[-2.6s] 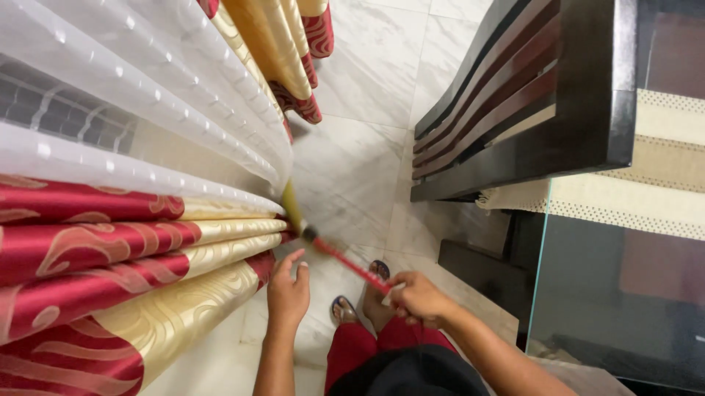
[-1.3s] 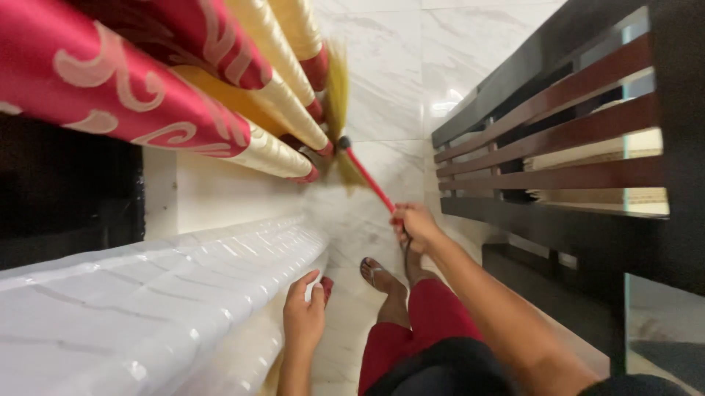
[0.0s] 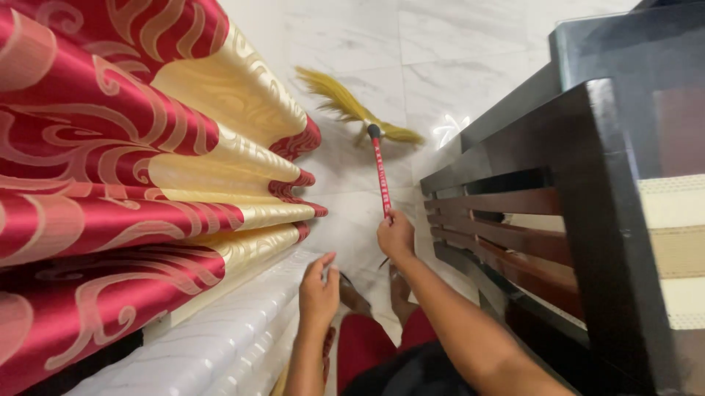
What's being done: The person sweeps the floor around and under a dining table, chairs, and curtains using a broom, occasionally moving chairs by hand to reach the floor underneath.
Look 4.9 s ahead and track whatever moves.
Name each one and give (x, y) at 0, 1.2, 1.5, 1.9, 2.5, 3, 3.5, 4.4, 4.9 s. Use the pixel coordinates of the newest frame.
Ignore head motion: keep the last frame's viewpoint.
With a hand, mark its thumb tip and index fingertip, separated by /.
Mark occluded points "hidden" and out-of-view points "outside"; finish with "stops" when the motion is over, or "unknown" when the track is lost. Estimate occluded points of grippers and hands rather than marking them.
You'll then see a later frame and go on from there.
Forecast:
grass broom with red handle: (374, 134) (401, 297) (373, 179) (388, 98) (434, 110) (397, 16) (295, 34) (342, 52) (286, 109)
red and gold curtain: (154, 165) (154, 165) (154, 165) (154, 165) (154, 165) (179, 78) (192, 170) (188, 183) (165, 140)
left hand: (333, 266)/(333, 253) (332, 155)/(336, 149) (324, 155)/(331, 149) (300, 120)/(308, 117) (289, 90)/(293, 85) (283, 60)/(282, 37) (275, 149)/(271, 147) (257, 141)/(253, 142) (245, 133)/(243, 133)
right hand: (387, 218)/(389, 210) (403, 292)/(402, 298) (370, 197)/(366, 189) (384, 188)/(386, 179) (407, 137)/(406, 138) (405, 77)/(407, 78) (360, 96)/(361, 96) (360, 103)/(365, 104) (327, 163)/(327, 163)

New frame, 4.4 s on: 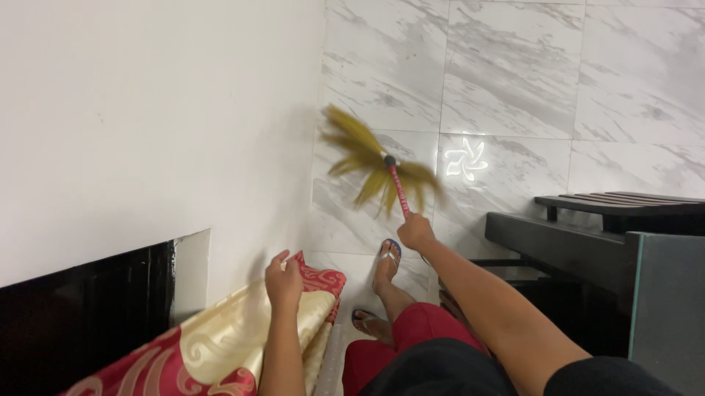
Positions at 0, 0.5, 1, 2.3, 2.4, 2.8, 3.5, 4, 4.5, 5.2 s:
grass broom with red handle: (390, 163) (324, 220) (397, 154) (444, 87) (432, 58) (468, 74) (438, 152) (490, 8) (361, 102) (432, 18)
red and gold curtain: (226, 346) (209, 308) (234, 310) (355, 61) stops
left hand: (292, 260)/(286, 252) (280, 253)/(277, 247) (268, 269)/(264, 264) (347, 102)/(348, 99) (344, 94)/(346, 90) (362, 82)/(364, 80) (365, 91)/(366, 89) (364, 82)/(364, 79) (358, 79)/(356, 77) (354, 90)/(350, 90)
right hand: (401, 222)/(405, 220) (362, 292)/(360, 284) (413, 207)/(412, 204) (436, 125)/(441, 128) (432, 106)/(434, 107) (461, 211)/(460, 208) (430, 175)/(432, 173) (485, 135)/(486, 130) (442, 152)/(430, 152) (451, 62)/(454, 69)

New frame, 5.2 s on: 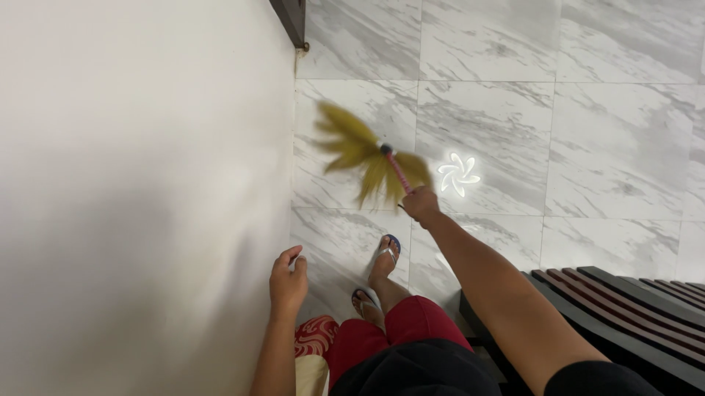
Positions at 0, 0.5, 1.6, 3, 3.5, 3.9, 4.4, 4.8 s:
grass broom with red handle: (386, 151) (355, 190) (404, 116) (299, 81) (305, 77) (283, 127) (390, 56) (387, 54)
left hand: (301, 258)/(300, 248) (325, 239)/(325, 229) (309, 222)/(310, 216) (268, 130)/(273, 124) (250, 135)/(256, 132) (264, 144)/(268, 141) (272, 134)/(274, 130) (298, 124)/(300, 124)
right hand: (404, 196)/(409, 197) (440, 272)/(434, 258) (428, 209)/(426, 210) (338, 126)/(337, 130) (381, 177)/(374, 173) (322, 157)/(327, 162) (385, 105)/(384, 108) (462, 166)/(465, 171)

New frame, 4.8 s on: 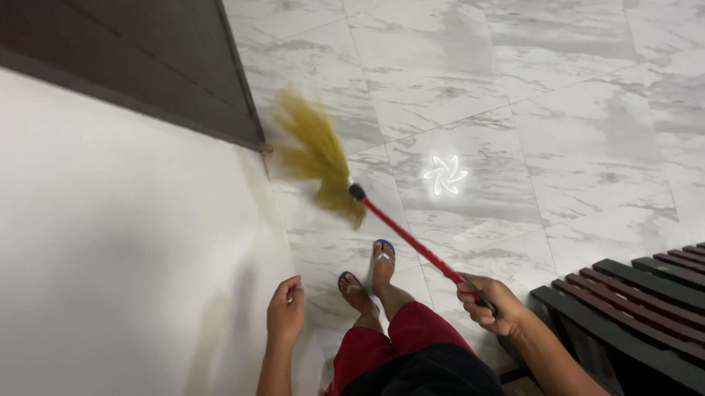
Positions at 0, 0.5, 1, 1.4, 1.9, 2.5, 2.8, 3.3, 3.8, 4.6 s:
grass broom with red handle: (357, 192) (409, 176) (467, 253) (461, 386) (444, 252) (538, 373) (515, 359) (534, 336) outside outside
left hand: (299, 285)/(299, 278) (331, 238)/(331, 228) (364, 191)/(367, 188) (381, 174)/(387, 170) (351, 177)/(356, 171) (440, 258)/(441, 252) (446, 313)/(448, 305) outside outside outside
right hand: (463, 282)/(468, 287) (426, 242)/(422, 243) outside outside (412, 286)/(410, 288) outside (470, 394)/(459, 388) outside outside outside

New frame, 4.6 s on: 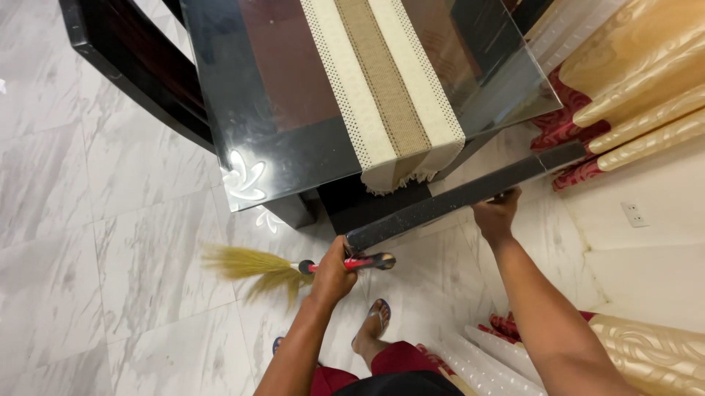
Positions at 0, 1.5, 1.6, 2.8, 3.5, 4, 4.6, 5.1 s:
grass broom with red handle: (306, 267) (361, 287) (356, 287) (365, 201) (368, 198) (315, 274) (360, 249) (270, 291)
dark slat-back dining chair: (441, 204) (469, 260) stops
left hand: (359, 264)/(354, 245) (396, 326)/(401, 317) (380, 331)/(387, 322) (281, 317)/(281, 313) (261, 307)/(259, 303) (266, 344)/(264, 340) (257, 357)/(255, 355) (243, 374)/(243, 370)
right hand: (469, 187)/(498, 179) (460, 339)/(446, 352) (427, 341)/(409, 359) (376, 249)/(373, 254) (381, 256)/(381, 251) (330, 322)/(324, 324) (401, 336)/(398, 326) (315, 324)/(312, 330)

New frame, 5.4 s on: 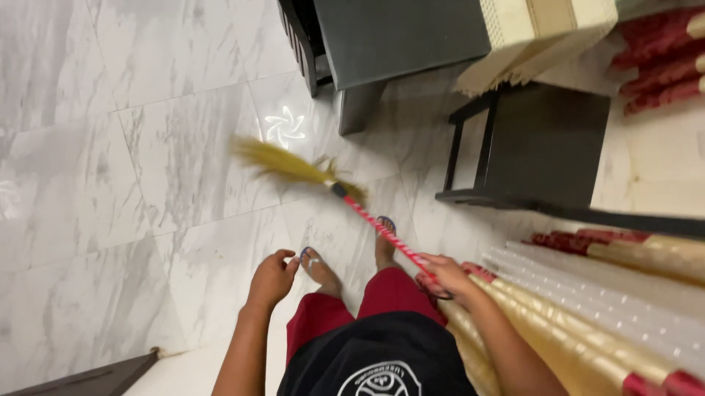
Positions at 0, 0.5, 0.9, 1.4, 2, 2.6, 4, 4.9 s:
grass broom with red handle: (339, 191) (406, 247) (263, 207) (335, 188) (286, 170) (268, 93) (238, 41) (211, 10)
dark slat-back dining chair: (303, 44) (303, 44) (303, 44) (303, 44) (303, 44) (303, 44) (303, 44) outside
left hand: (297, 260)/(292, 256) (256, 282)/(253, 277) (225, 282)/(225, 280) (219, 269)/(221, 268) (200, 252)/(204, 253) (179, 222)/(187, 225) outside outside
right hand: (424, 263)/(414, 255) (416, 290)/(413, 291) (308, 244)/(301, 247) (405, 273)/(401, 267) (305, 194)/(306, 194) (322, 163)/(324, 151) outside/(285, 14) outside

